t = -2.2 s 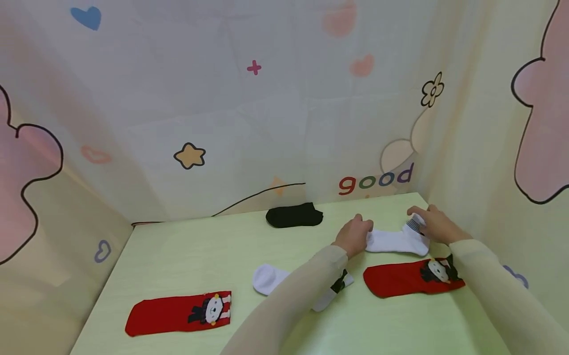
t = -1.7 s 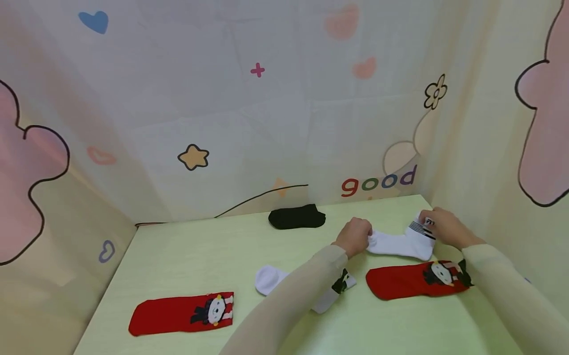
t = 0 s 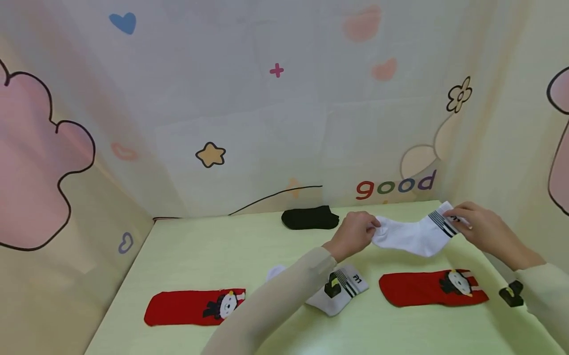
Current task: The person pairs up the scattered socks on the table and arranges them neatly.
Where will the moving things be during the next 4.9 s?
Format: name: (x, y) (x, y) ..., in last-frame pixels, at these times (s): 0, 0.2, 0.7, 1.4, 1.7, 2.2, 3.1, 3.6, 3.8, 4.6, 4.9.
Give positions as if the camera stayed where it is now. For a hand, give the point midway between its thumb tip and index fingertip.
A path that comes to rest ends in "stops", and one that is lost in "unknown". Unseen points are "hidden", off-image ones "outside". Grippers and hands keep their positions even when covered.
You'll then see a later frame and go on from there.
white sock with black stripes: (415, 237) (412, 235) (403, 232) (386, 233) (380, 233) (366, 234) (339, 245) (325, 260) (322, 266) (316, 283) (316, 284)
left hand: (374, 224) (371, 224) (361, 223) (342, 225) (335, 226) (319, 226) (294, 234) (284, 245) (281, 250) (276, 263) (276, 265)
right hand: (439, 220) (438, 218) (431, 217) (415, 216) (410, 217) (400, 219) (374, 227) (362, 239) (358, 244) (352, 261) (352, 263)

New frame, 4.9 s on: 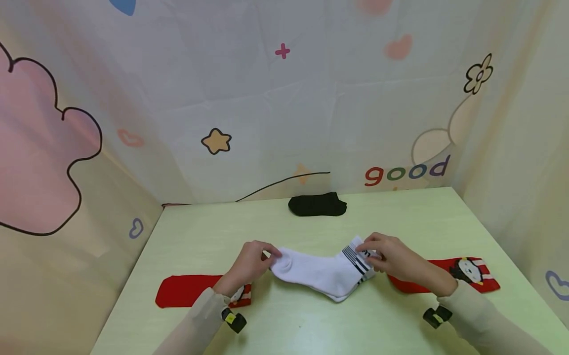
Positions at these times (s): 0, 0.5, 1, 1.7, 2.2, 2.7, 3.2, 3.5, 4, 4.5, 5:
left hand: (283, 253) (284, 253) (284, 253) (286, 255) (287, 255) (287, 256) (287, 255) (287, 252) (294, 255) (301, 265) (300, 273)
right hand: (359, 252) (359, 253) (358, 254) (357, 259) (357, 261) (357, 261) (358, 261) (358, 260) (349, 262) (343, 271) (344, 276)

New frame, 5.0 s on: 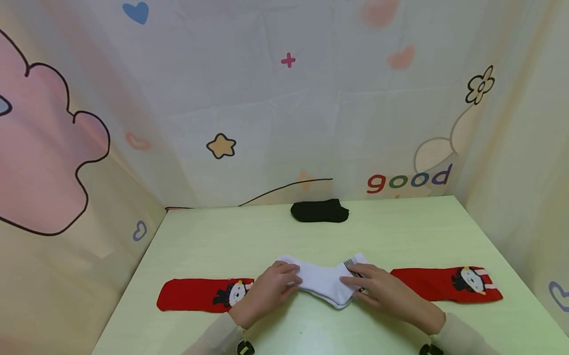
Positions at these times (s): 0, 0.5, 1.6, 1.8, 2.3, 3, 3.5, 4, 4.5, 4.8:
white sock with black stripes: (325, 280) (324, 280) (324, 280) (324, 277) (322, 265) (320, 250) (320, 241) (320, 234) stops
white sock with black stripes: (325, 298) (325, 298) (325, 297) (325, 295) (323, 280) (321, 263) (320, 253) (319, 246) stops
left hand: (302, 278) (302, 278) (302, 276) (301, 273) (299, 262) (299, 246) (299, 238) (298, 232) stops
right hand: (346, 282) (347, 283) (346, 282) (347, 279) (347, 265) (344, 250) (342, 241) (341, 235) stops

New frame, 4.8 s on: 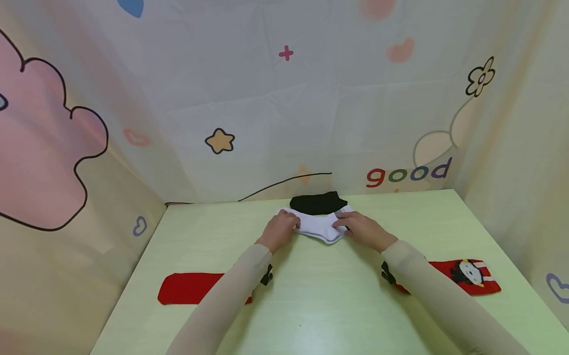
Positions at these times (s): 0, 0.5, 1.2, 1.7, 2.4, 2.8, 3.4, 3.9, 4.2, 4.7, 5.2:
left hand: (297, 223) (297, 224) (297, 223) (300, 223) (285, 223) (265, 225) (226, 236) (206, 244) (198, 252) (194, 265) (193, 274)
right hand: (338, 227) (339, 227) (339, 227) (335, 224) (322, 228) (312, 230) (286, 240) (266, 250) (256, 256) (242, 268) (233, 280)

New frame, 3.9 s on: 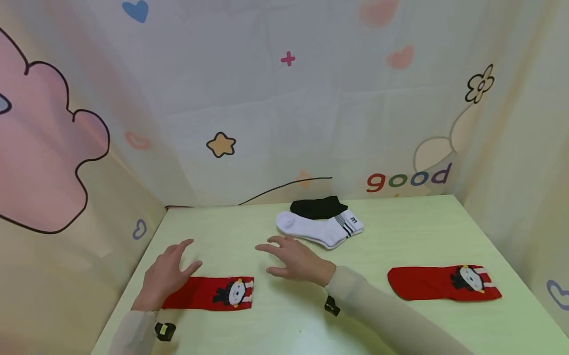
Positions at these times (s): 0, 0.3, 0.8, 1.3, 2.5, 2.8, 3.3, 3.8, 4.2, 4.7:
left hand: (206, 247) (199, 256) (194, 268) (193, 277) (192, 279) (193, 279) (182, 278) (175, 273) (173, 274) (180, 265)
right hand: (267, 254) (257, 260) (242, 272) (233, 284) (237, 292) (240, 292) (240, 290) (241, 288) (245, 281) (253, 271)

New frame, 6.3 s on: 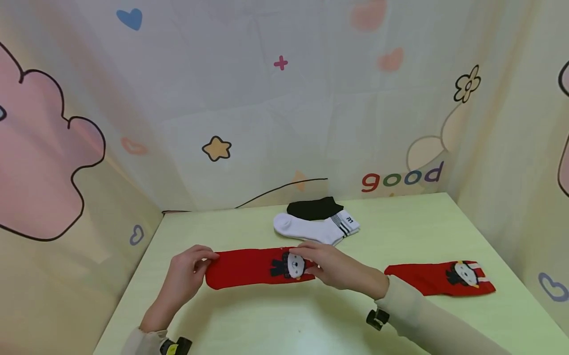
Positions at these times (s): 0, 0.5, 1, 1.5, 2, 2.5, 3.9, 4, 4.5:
red cartoon sock: (260, 266) (284, 265) (305, 269) (315, 274) (320, 277) (323, 280) stops
left hand: (222, 255) (246, 253) (268, 254) (278, 259) (282, 263) (286, 267) (288, 267) (288, 267) (297, 261)
right hand: (300, 257) (323, 256) (340, 258) (349, 263) (351, 267) (354, 269) (358, 272) (358, 272) (363, 265)

